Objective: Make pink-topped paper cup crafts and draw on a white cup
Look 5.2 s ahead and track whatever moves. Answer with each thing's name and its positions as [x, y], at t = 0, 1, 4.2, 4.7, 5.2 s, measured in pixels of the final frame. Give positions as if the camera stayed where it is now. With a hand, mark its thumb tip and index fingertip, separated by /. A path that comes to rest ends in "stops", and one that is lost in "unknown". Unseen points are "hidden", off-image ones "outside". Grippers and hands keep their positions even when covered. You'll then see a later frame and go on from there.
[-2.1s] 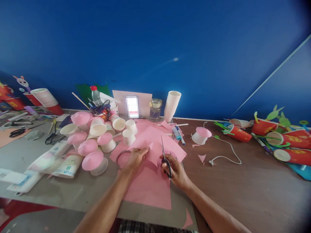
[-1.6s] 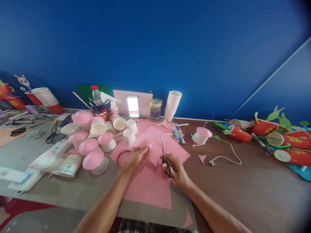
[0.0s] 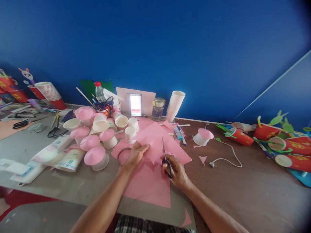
pink paper sheet with traced circle: [158, 144] [155, 142] [151, 140] stops
left hand: [149, 144]/[140, 150] [148, 143]/[139, 148] [147, 146]/[139, 146] [152, 151]/[148, 153] [156, 147]/[155, 151]

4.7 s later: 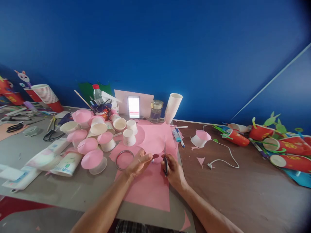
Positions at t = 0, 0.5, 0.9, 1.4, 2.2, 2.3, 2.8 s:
left hand: [151, 154]/[147, 156] [155, 149]/[153, 153] [156, 150]/[154, 156] [153, 150]/[148, 159] [152, 149]/[142, 156] stops

